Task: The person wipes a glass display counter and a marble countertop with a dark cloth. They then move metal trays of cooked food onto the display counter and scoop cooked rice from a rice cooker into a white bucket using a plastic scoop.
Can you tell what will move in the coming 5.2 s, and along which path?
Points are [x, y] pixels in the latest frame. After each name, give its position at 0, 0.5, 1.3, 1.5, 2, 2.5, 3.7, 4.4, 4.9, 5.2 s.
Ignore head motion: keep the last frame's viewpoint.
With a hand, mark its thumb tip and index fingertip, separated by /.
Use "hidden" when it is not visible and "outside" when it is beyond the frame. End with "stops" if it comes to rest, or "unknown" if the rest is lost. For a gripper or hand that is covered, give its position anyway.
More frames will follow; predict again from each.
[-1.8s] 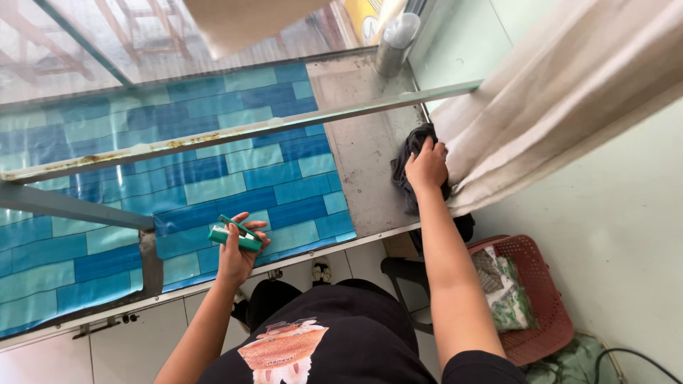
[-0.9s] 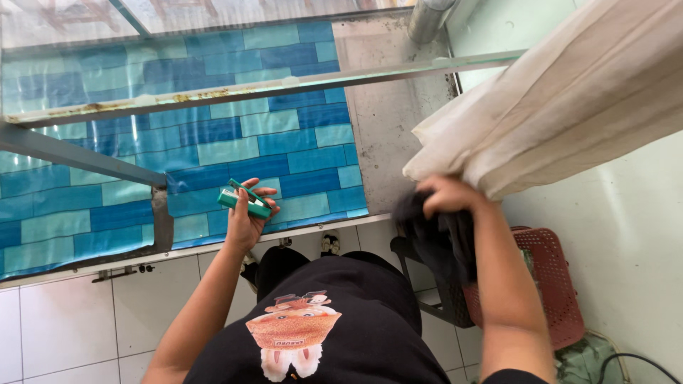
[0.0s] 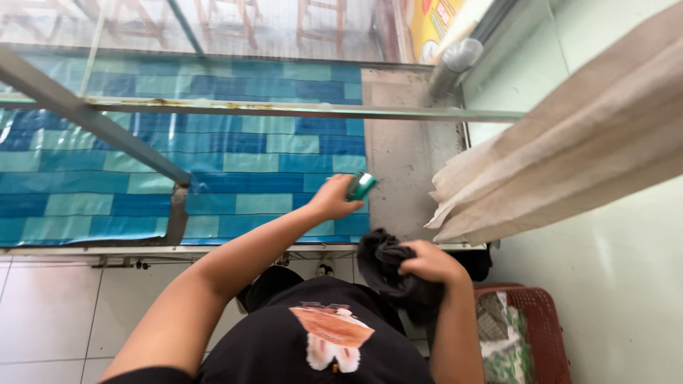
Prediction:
dark cloth: [395, 272] [377, 264] [215, 193] [167, 144] [180, 100] [86, 61] [55, 89] outside outside outside
green stapler: [361, 187] [392, 201] hidden hidden hidden hidden hidden hidden hidden hidden
left hand: [362, 204]/[355, 183] [398, 210]/[396, 183] [135, 250]/[139, 247] [75, 261]/[82, 258] [21, 233]/[26, 229] outside outside outside outside outside
right hand: [403, 271]/[394, 258] [382, 265]/[378, 242] [222, 179]/[226, 160] [156, 147]/[178, 110] [155, 120]/[186, 85] [53, 65]/[78, 40] [26, 92]/[40, 60] outside outside outside/[5, 121]

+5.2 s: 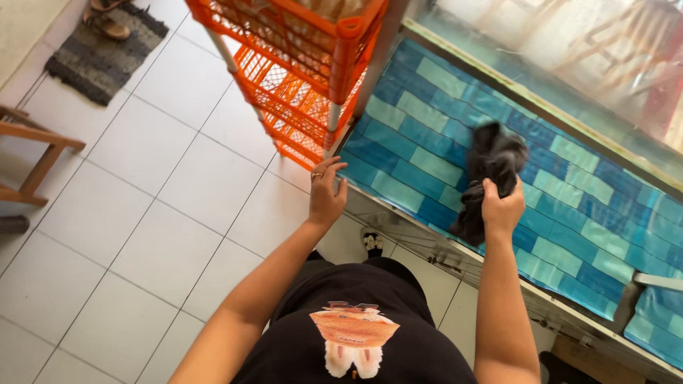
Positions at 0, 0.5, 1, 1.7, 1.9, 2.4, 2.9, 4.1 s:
dark cloth: [491, 176] [412, 180] [528, 242] [555, 250] [570, 306] [614, 304] [588, 316] [560, 110]
left hand: [344, 178]/[344, 164] [349, 163]/[341, 142] [382, 189]/[382, 164] [384, 190]/[383, 166] [386, 189]/[385, 165] [387, 179]/[386, 155] [389, 177]/[390, 154] [352, 190]/[352, 170]
right hand: [483, 178]/[501, 170] [412, 195]/[427, 161] [504, 250]/[512, 232] [537, 245]/[549, 228] [564, 286]/[564, 284] [614, 317]/[601, 293] [591, 313]/[584, 293] [508, 129]/[554, 67]

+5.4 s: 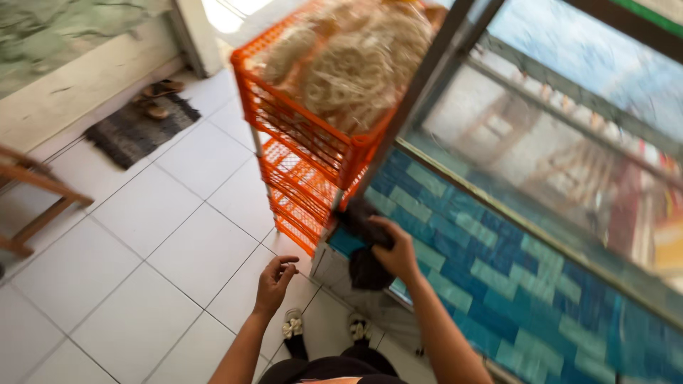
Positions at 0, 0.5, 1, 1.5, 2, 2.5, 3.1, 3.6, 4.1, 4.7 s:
dark cloth: [365, 243] [341, 242] [409, 352] outside outside outside hidden hidden hidden hidden
left hand: [292, 268]/[296, 262] [309, 254]/[313, 256] [397, 291]/[390, 300] outside outside outside unknown
right hand: [377, 247]/[371, 219] [327, 273]/[329, 243] [399, 366]/[411, 341] outside outside outside unknown

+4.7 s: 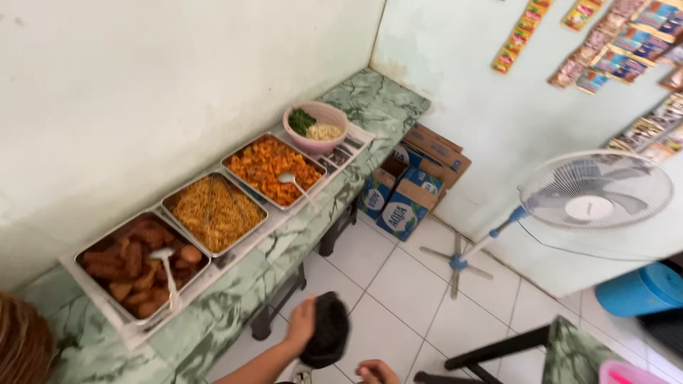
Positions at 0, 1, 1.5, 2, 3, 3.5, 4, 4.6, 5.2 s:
dark cloth: [326, 331] [465, 185] [494, 171] [466, 107] [424, 128] [441, 108] [438, 98] [414, 109] [413, 108]
left hand: [313, 292]/[314, 293] [460, 207]/[472, 205] [472, 180]/[478, 178] [416, 154]/[416, 152] [407, 134]/[406, 130] [408, 133]/[400, 125] [410, 131]/[402, 123] [409, 130]/[400, 123] [402, 132]/[393, 124]
right hand: [357, 352]/[356, 351] [485, 185]/[461, 191] [501, 159]/[481, 159] [461, 102]/[462, 103] [415, 135]/[407, 121] [435, 108]/[439, 94] [426, 94]/[424, 87] [401, 108]/[400, 100] [404, 107]/[399, 98]

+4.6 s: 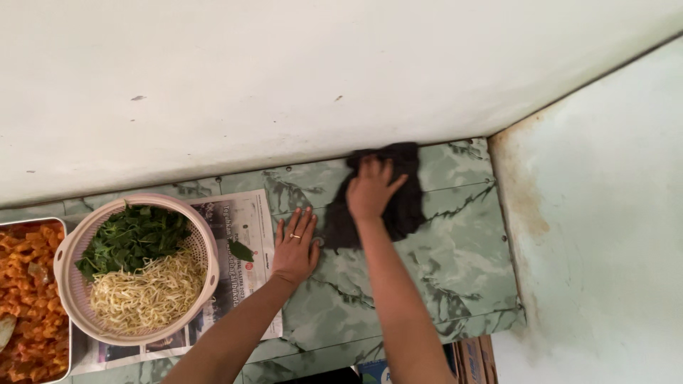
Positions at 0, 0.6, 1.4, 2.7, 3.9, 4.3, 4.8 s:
dark cloth: [377, 197] [371, 197] [376, 186] [363, 316] [361, 190] [330, 187] [334, 198]
left hand: [315, 242]/[313, 215] [297, 241]/[293, 214] [289, 238]/[287, 211] [291, 241]/[291, 216] [320, 232]/[317, 202] [315, 229]/[308, 198] [308, 216]/[300, 187]
right hand: [355, 177]/[366, 158] [359, 182]/[363, 157] [363, 162]/[377, 146] [339, 304]/[355, 281] [338, 177]/[347, 156] [306, 182]/[297, 164] [312, 204]/[304, 183]

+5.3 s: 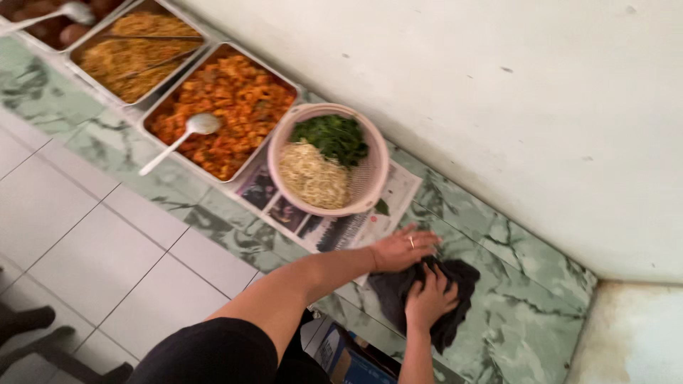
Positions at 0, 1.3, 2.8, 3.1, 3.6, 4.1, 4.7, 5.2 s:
left hand: [418, 260]/[433, 251] [108, 170]/[119, 133] [119, 16]/[126, 26] [106, 3]/[119, 13] outside/[113, 2] outside [104, 5]/outside [81, 14]/[82, 4]
right hand: [420, 280]/[426, 268] [131, 116]/[86, 130] [151, 35]/[142, 32] [144, 23]/[135, 24] outside outside outside [146, 2]/[143, 7]

